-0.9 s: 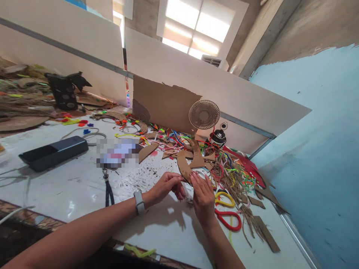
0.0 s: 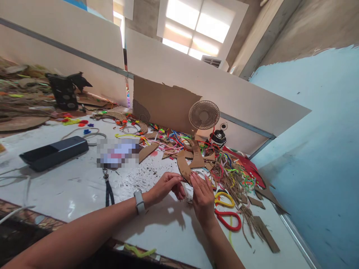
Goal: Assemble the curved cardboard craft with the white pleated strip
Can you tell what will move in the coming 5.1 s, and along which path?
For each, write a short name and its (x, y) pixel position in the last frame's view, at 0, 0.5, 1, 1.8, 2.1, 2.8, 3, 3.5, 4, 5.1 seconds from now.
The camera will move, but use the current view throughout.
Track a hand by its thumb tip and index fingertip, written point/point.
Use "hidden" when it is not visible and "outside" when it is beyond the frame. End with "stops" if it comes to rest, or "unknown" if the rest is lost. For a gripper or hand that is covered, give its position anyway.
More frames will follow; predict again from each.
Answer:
curved cardboard piece with white pleated strip: (186, 171) (186, 171) (190, 171) (195, 168) (194, 168) (179, 175) (179, 175) (180, 174) (181, 176) (182, 177)
left hand: (184, 178)/(183, 188) (184, 178)/(183, 186) (183, 176)/(185, 183) (178, 171)/(179, 176) (177, 165)/(177, 175) (182, 183)/(189, 170) (182, 183)/(189, 174) (182, 186)/(190, 178) (182, 188)/(190, 174) (184, 189)/(184, 189)
right hand: (198, 188)/(191, 175) (198, 189)/(191, 176) (196, 185)/(195, 174) (198, 179)/(200, 176) (197, 180)/(197, 176) (185, 188)/(183, 182) (186, 188)/(183, 183) (187, 188)/(184, 183) (187, 189)/(184, 182) (189, 191)/(185, 185)

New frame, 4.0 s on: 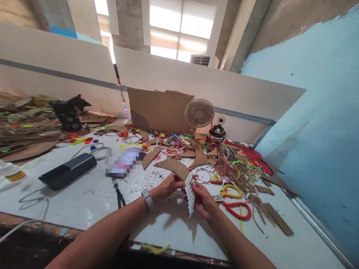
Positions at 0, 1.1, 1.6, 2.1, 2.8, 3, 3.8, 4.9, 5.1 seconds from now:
curved cardboard piece with white pleated strip: (184, 174) (185, 175) (182, 179) (202, 164) (192, 171) (191, 173) stops
left hand: (185, 185)/(193, 171) (188, 185)/(189, 186) (188, 189)/(189, 188) (188, 179)/(192, 183) (190, 184)/(192, 187) stops
right hand: (191, 185)/(187, 179) (192, 186)/(189, 181) (190, 187)/(188, 186) (203, 176)/(203, 174) (201, 183)/(196, 172) (201, 185)/(194, 173) (199, 183)/(194, 172) stops

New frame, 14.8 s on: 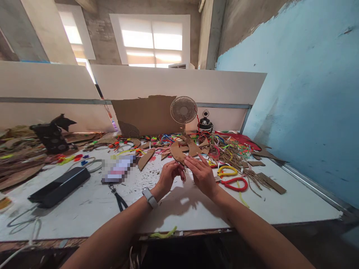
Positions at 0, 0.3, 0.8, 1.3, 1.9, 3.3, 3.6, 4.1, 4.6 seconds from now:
curved cardboard piece with white pleated strip: (181, 157) (181, 157) (181, 157) (181, 157) (181, 158) (184, 159) (184, 159) (188, 156) (194, 153)
right hand: (193, 168)/(183, 161) (193, 169)/(183, 162) (193, 169)/(182, 162) (193, 169)/(183, 162) (193, 169)/(182, 162) (192, 165)/(185, 158) (191, 165)/(186, 158) (192, 162)/(189, 156) (199, 158)/(198, 155)

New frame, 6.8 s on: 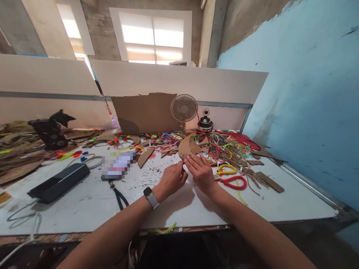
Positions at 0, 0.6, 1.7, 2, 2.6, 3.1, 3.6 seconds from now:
left hand: (184, 171)/(184, 169) (183, 171)/(184, 169) (184, 161)/(184, 166) stops

